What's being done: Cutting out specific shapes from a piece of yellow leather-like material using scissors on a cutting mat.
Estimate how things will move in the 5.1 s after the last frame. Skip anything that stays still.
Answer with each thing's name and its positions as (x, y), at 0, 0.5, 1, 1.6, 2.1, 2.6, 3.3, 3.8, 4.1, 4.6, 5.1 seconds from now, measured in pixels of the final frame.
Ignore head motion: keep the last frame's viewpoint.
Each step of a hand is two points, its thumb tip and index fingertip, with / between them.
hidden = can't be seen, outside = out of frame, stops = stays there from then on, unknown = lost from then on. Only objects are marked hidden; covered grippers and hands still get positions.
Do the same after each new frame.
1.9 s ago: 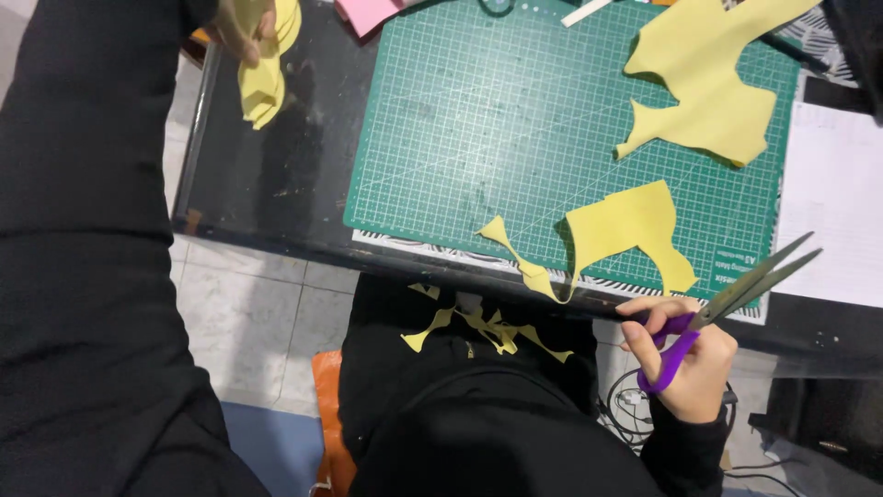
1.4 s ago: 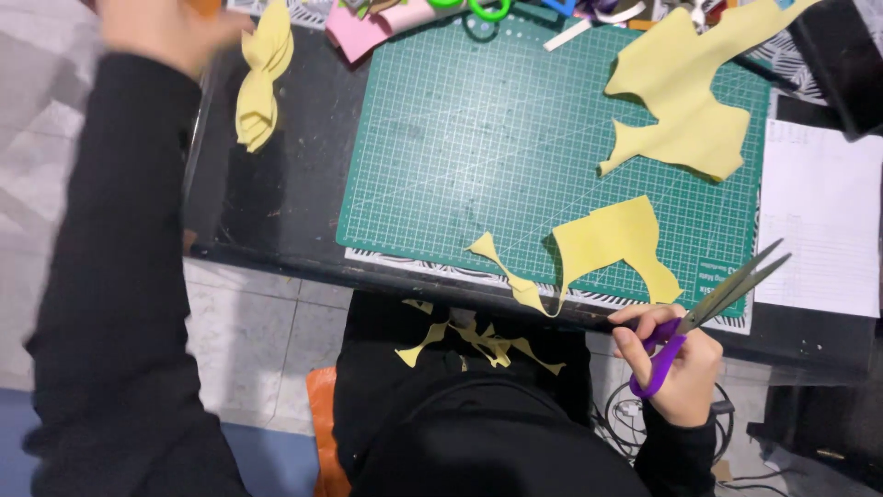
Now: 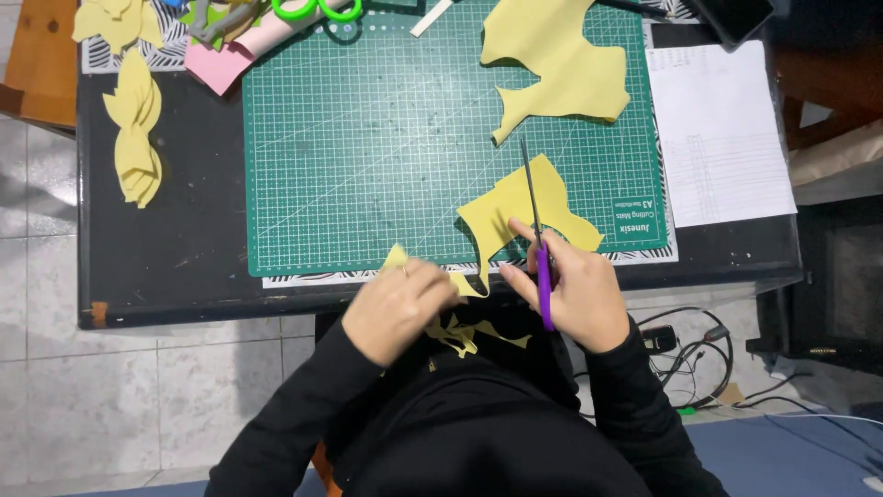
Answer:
purple-handled scissors: (541, 246) (544, 246) (654, 264) (627, 259) (585, 237) (560, 229) (573, 224) (570, 225) (559, 277) (611, 230) (616, 198)
small yellow leather-like piece: (521, 204) (522, 204) (515, 210) (480, 226) (472, 205) (465, 199) (478, 194) (476, 189) (454, 170) (485, 198) (533, 224)
left hand: (454, 295)/(448, 288) (505, 269)/(491, 225) (498, 247)/(489, 210) (450, 231)/(452, 212) (464, 231)/(457, 194) (461, 224)/(449, 220) (485, 257)/(462, 201) (480, 255)/(451, 182) (472, 240)/(424, 164) (483, 264)/(458, 195) (482, 307)/(478, 288)
right hand: (499, 270)/(525, 265) (501, 269)/(529, 268) (591, 273)/(613, 283) (571, 275)/(593, 282) (534, 261)/(541, 243) (512, 264)/(522, 246) (519, 253)/(529, 237) (515, 256)/(527, 239) (529, 319)/(528, 312) (557, 256)/(549, 236) (556, 230)/(556, 210)

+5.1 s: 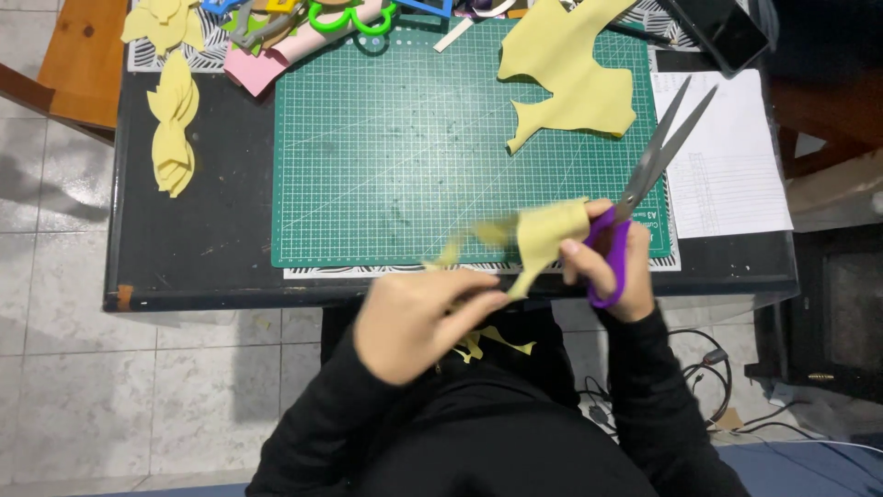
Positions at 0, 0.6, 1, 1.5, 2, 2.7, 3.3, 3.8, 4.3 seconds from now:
purple-handled scissors: (622, 211) (558, 169) (470, 133) (566, 224) (565, 204) (573, 286) (562, 243) (565, 217) (569, 209)
small yellow leather-like piece: (545, 232) (496, 239) (454, 213) (438, 223) (447, 221) (436, 216) (428, 288) (474, 301) (491, 261)
left hand: (497, 302)/(494, 285) (476, 292)/(488, 260) (475, 259)/(482, 265) (493, 235)/(497, 209) (500, 239)/(501, 238) (484, 232)/(473, 212) (511, 274)/(490, 229) (538, 317)/(531, 241) (506, 243)/(496, 219)
right hand: (566, 239)/(566, 221) (547, 207)/(538, 184) (494, 144)/(477, 129) (524, 260)/(536, 232) (521, 242)/(529, 222) (538, 347)/(545, 320) (514, 270)/(513, 267) (538, 254)/(544, 249) (541, 239)/(546, 234)

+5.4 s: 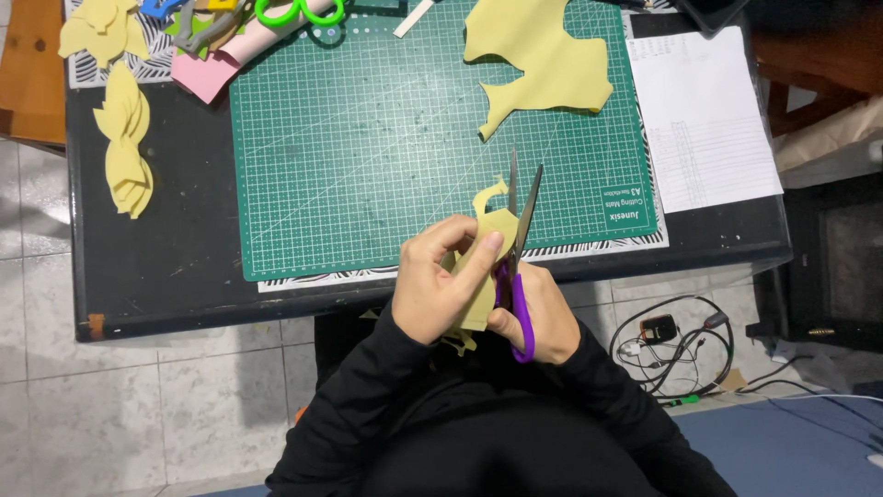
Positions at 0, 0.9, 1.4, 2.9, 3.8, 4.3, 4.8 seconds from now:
purple-handled scissors: (513, 265) (535, 267) (564, 141) (568, 198) (511, 281) stops
small yellow leather-like piece: (480, 269) (465, 267) (410, 209) (420, 211) (428, 234) stops
left hand: (497, 235)/(492, 252) (475, 235)/(474, 243) (406, 199)/(403, 217) (470, 218)/(459, 204) (487, 244)/(482, 232) (489, 248)/(487, 236) (490, 246)/(490, 240)
right hand: (485, 316)/(484, 292) (500, 317)/(513, 306) (534, 173)/(557, 171) (507, 235)/(538, 226) (500, 350)/(513, 327) (504, 349)/(522, 329) (499, 349)/(528, 335)

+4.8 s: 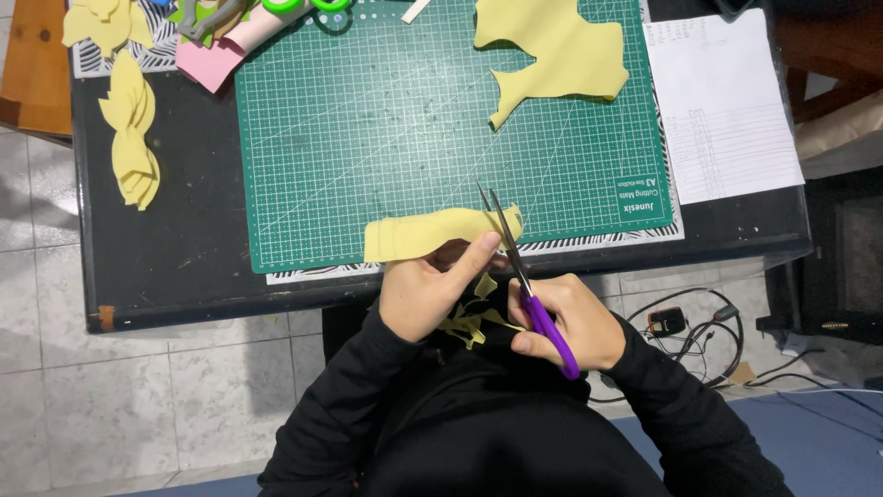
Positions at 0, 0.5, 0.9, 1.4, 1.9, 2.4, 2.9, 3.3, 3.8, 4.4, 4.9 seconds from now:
purple-handled scissors: (523, 280) (526, 278) (525, 276) (527, 272) (524, 270) (515, 274) (516, 274) (514, 272) (526, 270) (516, 246) (599, 230)
small yellow leather-like piece: (432, 232) (438, 237) (440, 236) (442, 237) (441, 242) (448, 258) (450, 261) (451, 260) (441, 250) (294, 177) (484, 163)
thin yellow offcut: hidden hidden hidden hidden hidden hidden hidden hidden (491, 150) (472, 210) hidden
left hand: (497, 241)/(497, 234) (502, 242)/(499, 238) (504, 245)/(500, 241) (500, 239)/(486, 226) (504, 240)/(484, 230) (491, 244)/(494, 250) (491, 247)/(497, 254) (506, 236)/(502, 273) (487, 236)/(475, 228) (362, 188)/(343, 175) (493, 239)/(507, 230)
right hand: (505, 347)/(535, 332) (509, 347)/(534, 326) (509, 345)/(537, 329) (509, 339)/(525, 323) (503, 335)/(524, 319) (489, 328)/(492, 328) (483, 329)/(494, 332) (482, 325)/(494, 329) (493, 307)/(509, 317) (495, 278)/(529, 258) (567, 276)/(566, 281)

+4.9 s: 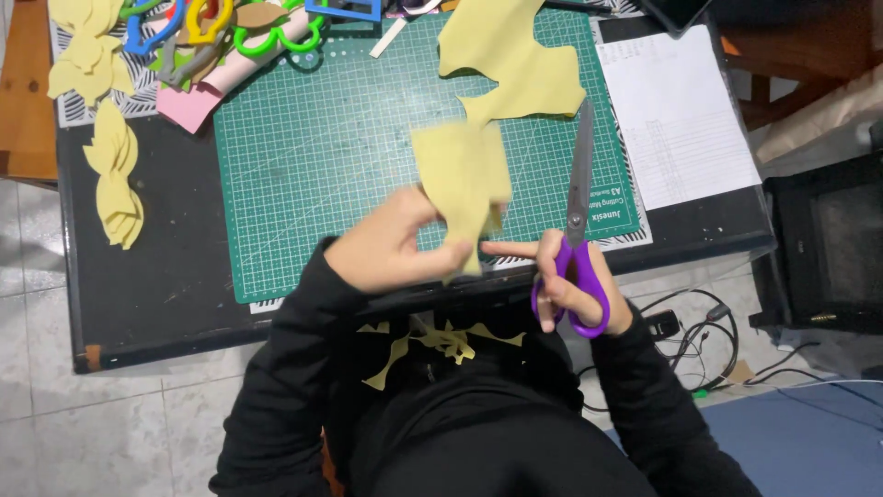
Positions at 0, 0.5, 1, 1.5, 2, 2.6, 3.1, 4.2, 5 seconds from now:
purple-handled scissors: (575, 235) (527, 280) (499, 316) (495, 310) (497, 311) (500, 316) (502, 323) (508, 320) (510, 317)
small yellow leather-like piece: (462, 177) (452, 203) (448, 209) (448, 212) (450, 215) (451, 217) (453, 220) (463, 223) (473, 230)
left hand: (475, 246)/(488, 237) (451, 259)/(447, 247) (458, 261)/(450, 210) (461, 268)/(453, 217) (461, 271)/(453, 220) (463, 275)/(455, 223) (463, 280)/(457, 226) (465, 288)/(462, 223) (465, 290)/(468, 229)
right hand: (548, 279)/(549, 285) (499, 320)/(510, 318) (483, 370)/(493, 356) (480, 364)/(488, 348) (483, 366)/(487, 348) (486, 365)/(495, 358) (486, 371)/(506, 372) (499, 372)/(517, 363) (508, 373)/(524, 351)

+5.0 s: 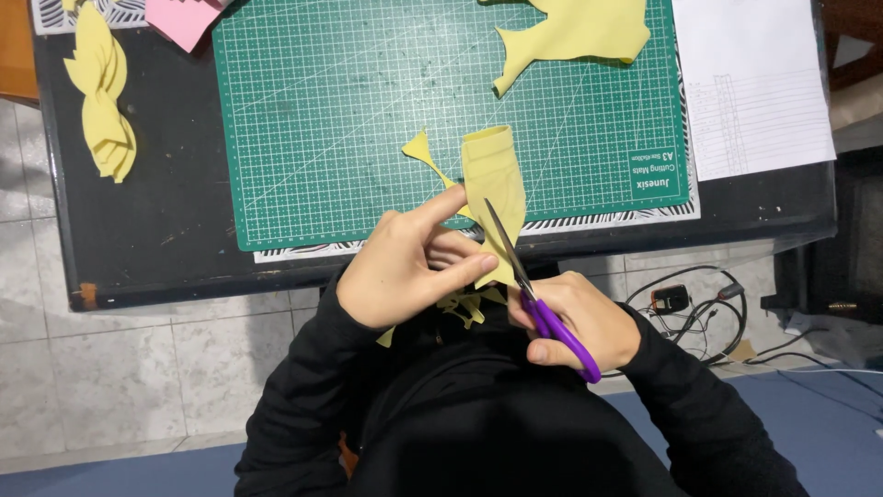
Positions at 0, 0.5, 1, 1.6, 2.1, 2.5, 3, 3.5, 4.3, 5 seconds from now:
purple-handled scissors: (530, 294) (534, 295) (527, 285) (526, 287) (519, 289) (500, 289) (489, 290) (489, 288) (499, 288) (499, 288)
small yellow leather-like piece: (495, 193) (496, 197) (496, 200) (492, 202) (474, 211) stops
left hand: (481, 263)/(490, 191) (481, 266)/(487, 211) (483, 258)/(482, 221) (480, 261)/(483, 213) (469, 252)/(452, 202) (466, 253)/(459, 248) (465, 250)/(462, 246) (470, 254)/(467, 252) (471, 242)/(471, 246) (471, 245)/(474, 245)
right hand: (524, 358)/(541, 331) (530, 363)/(559, 336) (526, 355)/(546, 321) (524, 350)/(554, 324) (509, 343)/(543, 323) (482, 341)/(517, 327) (467, 341)/(488, 337) (467, 335)/(493, 338) (473, 335)/(489, 318) (475, 336)/(496, 331)

